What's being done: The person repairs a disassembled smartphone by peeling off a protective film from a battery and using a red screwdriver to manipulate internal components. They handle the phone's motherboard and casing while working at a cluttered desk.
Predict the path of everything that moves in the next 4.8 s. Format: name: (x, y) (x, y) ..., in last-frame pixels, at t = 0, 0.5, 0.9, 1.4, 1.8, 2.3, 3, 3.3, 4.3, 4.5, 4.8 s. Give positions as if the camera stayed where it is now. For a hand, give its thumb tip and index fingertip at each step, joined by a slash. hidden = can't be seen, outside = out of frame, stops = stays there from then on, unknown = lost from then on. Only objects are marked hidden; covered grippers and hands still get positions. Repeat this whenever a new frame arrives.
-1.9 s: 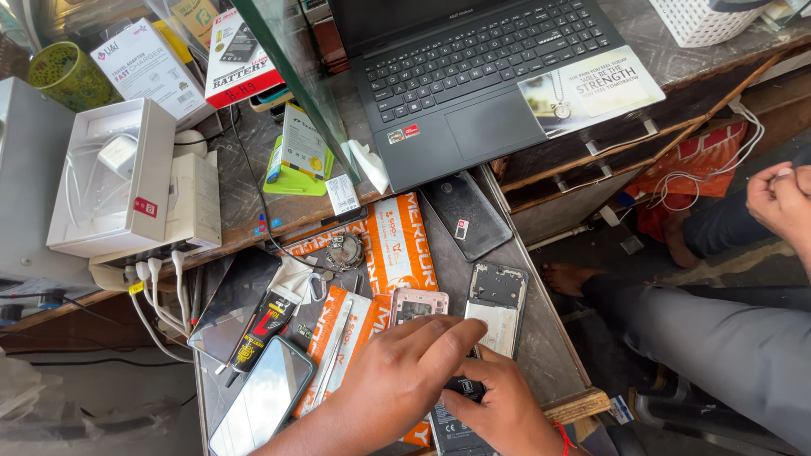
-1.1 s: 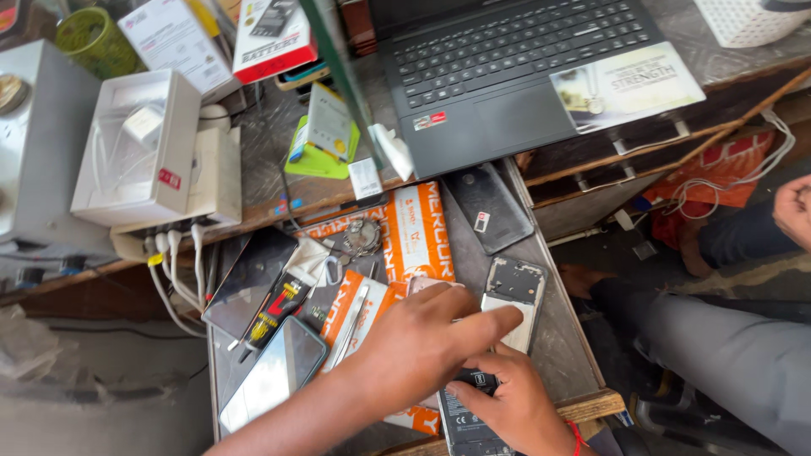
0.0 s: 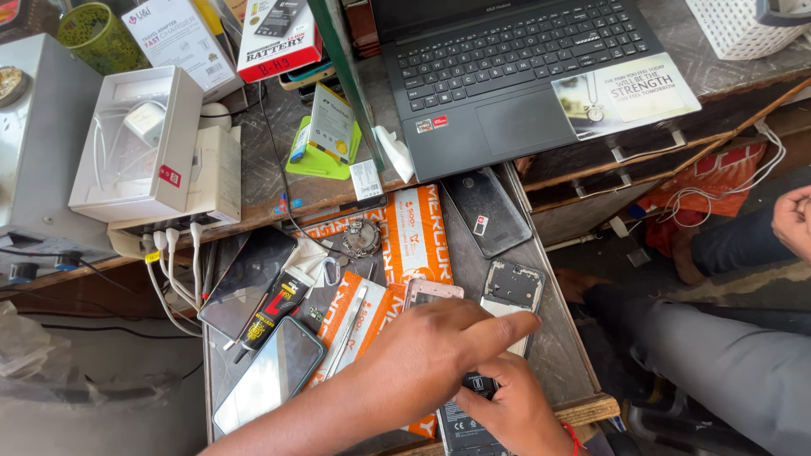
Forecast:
opened smartphone with exposed battery: (469, 403) (467, 398) (469, 402) (477, 379) (474, 381) (471, 391) (473, 394) (476, 390) (455, 404) stops
red precision screwdriver: hidden hidden (478, 321) (398, 341) (403, 339) (441, 371) (445, 381) (451, 399) (454, 364) (458, 370) (456, 372)
left hand: (478, 358)/(524, 320) (480, 356)/(527, 318) (468, 336)/(500, 285) (390, 347)/(391, 338) (397, 345)/(398, 335) (441, 377)/(448, 363) (443, 389)/(450, 372) (442, 393)/(455, 372) (442, 371)/(451, 352) stops
right hand: (452, 394)/(450, 368) (453, 397)/(450, 373) (457, 397)/(454, 372) (467, 377)/(465, 361) (463, 376)/(461, 360) (456, 384)/(456, 369) (464, 384)/(461, 376) (469, 377)/(463, 375) (451, 420)/(442, 406) stops

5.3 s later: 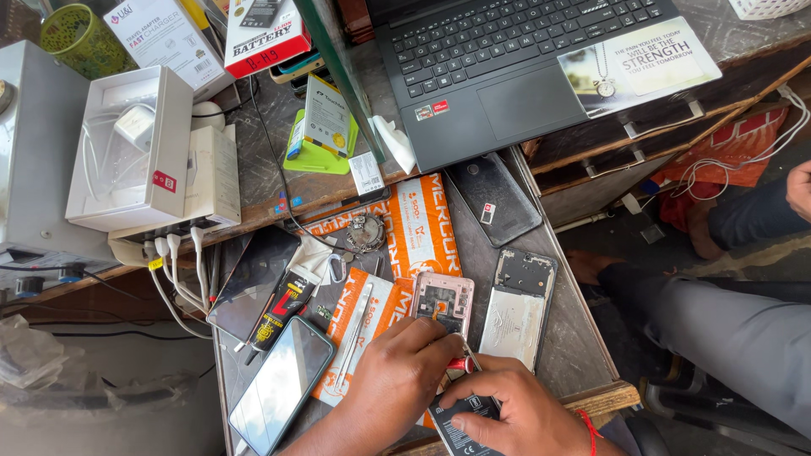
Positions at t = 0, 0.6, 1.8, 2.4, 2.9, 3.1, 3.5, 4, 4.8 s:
opened smartphone with exposed battery: (464, 405) (462, 409) (465, 408) (526, 363) (516, 366) (494, 381) stops
red precision screwdriver: (459, 364) (455, 362) (433, 371) (376, 340) (391, 340) (405, 356) (421, 360) (424, 361) (426, 383)
left hand: (443, 367)/(456, 344) (438, 366)/(451, 346) (435, 368)/(442, 345) (392, 350)/(376, 320) (407, 350)/(388, 326) (410, 367)/(389, 335) (427, 371)/(410, 344) (427, 373)/(413, 349) (442, 395)/(412, 377)
right hand: (461, 426)/(449, 406) (459, 430)/(448, 410) (458, 423)/(446, 395) (532, 359)/(530, 323) (507, 364)/(507, 351) (482, 388)/(483, 368) stops

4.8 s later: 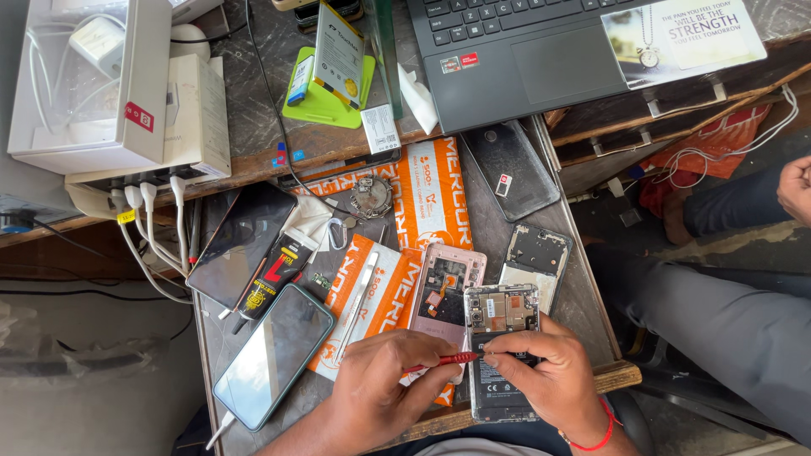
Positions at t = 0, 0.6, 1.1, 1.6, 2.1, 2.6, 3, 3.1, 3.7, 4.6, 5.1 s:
opened smartphone with exposed battery: (504, 353) (502, 351) (506, 362) (509, 361) (509, 361) (510, 361) (510, 361) (510, 361) (509, 361) (508, 369) (508, 370)
red precision screwdriver: (444, 361) (438, 348) (497, 318) (504, 315) (502, 313) (504, 316) (504, 315) (503, 315) (503, 317) hidden hidden
left hand: (459, 373)/(431, 354) (447, 358)/(427, 340) (492, 329)/(479, 321) (493, 327)/(484, 321) (492, 326)/(486, 320) (491, 328)/(487, 323) (487, 328)/(483, 326) (487, 328)/(483, 326) (489, 333)/(487, 327) (530, 347)/(572, 314) (529, 348)/(589, 306)
right hand: (490, 360)/(491, 346) (485, 368)/(488, 342) (485, 370)/(484, 351) (489, 372)/(487, 353) (487, 372)/(485, 353) (488, 371)/(486, 352) (487, 372)/(487, 354) (487, 372)/(487, 353) (486, 372)/(486, 353) (481, 379)/(485, 353) (482, 380)/(484, 355)

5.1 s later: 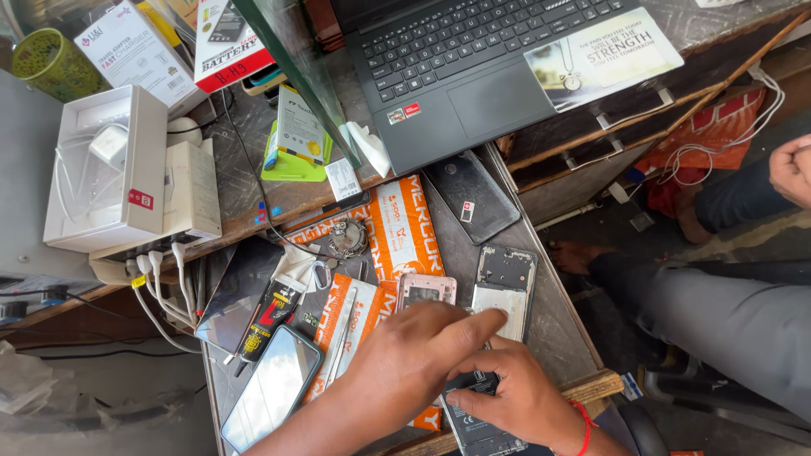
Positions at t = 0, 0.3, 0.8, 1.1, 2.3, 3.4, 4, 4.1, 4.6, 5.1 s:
opened smartphone with exposed battery: (476, 388) (479, 386) (478, 391) (476, 388) (490, 364) (476, 375) (470, 378) (470, 378) (477, 380) (479, 382)
red precision screwdriver: hidden hidden hidden hidden (391, 365) (400, 393) (395, 378) (404, 366) (467, 333) (463, 327)
left hand: (462, 360)/(498, 316) (459, 361)/(499, 320) (464, 371)/(516, 333) (453, 366)/(506, 327) (396, 376)/(380, 335) (416, 403)/(397, 383) (421, 385)/(383, 357) (430, 375)/(397, 348) (481, 345)/(463, 323) (471, 364)/(508, 328)
right hand: (453, 399)/(453, 375) (455, 400)/(454, 376) (454, 400)/(450, 359) (452, 402)/(450, 366) (480, 369)/(477, 351) (461, 387)/(460, 373) (456, 392)/(453, 371) (456, 389)/(452, 371) (457, 389)/(455, 374) (463, 387)/(460, 365)

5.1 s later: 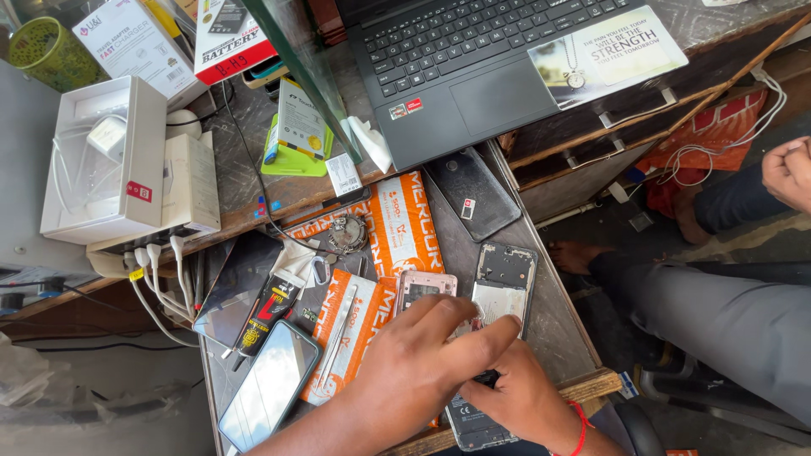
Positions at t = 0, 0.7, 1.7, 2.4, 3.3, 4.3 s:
opened smartphone with exposed battery: (475, 381) (472, 378) (508, 345) (474, 367) (470, 380) (472, 390)
red precision screwdriver: (459, 326) (453, 319) (396, 341) (404, 362) (427, 356) hidden
left hand: (466, 363)/(504, 327) (431, 315)/(423, 302) (406, 352)/(390, 330) (414, 370)/(390, 350) (440, 368)/(406, 355) (462, 374)/(490, 335)
right hand: (459, 386)/(456, 364) (455, 383)/(450, 370) (501, 346)/(496, 332) (458, 379)/(458, 366) (456, 387)/(447, 362) (458, 387)/(454, 368)

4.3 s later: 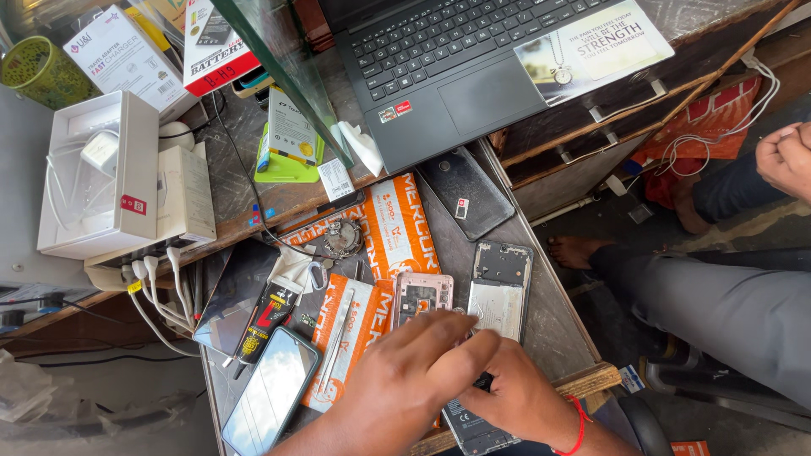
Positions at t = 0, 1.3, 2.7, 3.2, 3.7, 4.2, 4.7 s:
opened smartphone with exposed battery: (470, 390) (473, 392) (475, 393) (491, 362) (522, 340) stops
red precision screwdriver: hidden hidden hidden (381, 319) (400, 353) (386, 336) (400, 341)
left hand: (454, 375)/(479, 335) (459, 364)/(503, 317) (462, 365)/(512, 327) (398, 333)/(379, 277) (409, 360)/(400, 320) (392, 342)/(384, 323) (407, 347)/(397, 333)
right hand: (456, 387)/(452, 369) (455, 388)/(446, 367) (459, 389)/(454, 368) (483, 360)/(474, 346) (534, 333)/(524, 322) (545, 331)/(533, 321) (530, 333)/(524, 322)

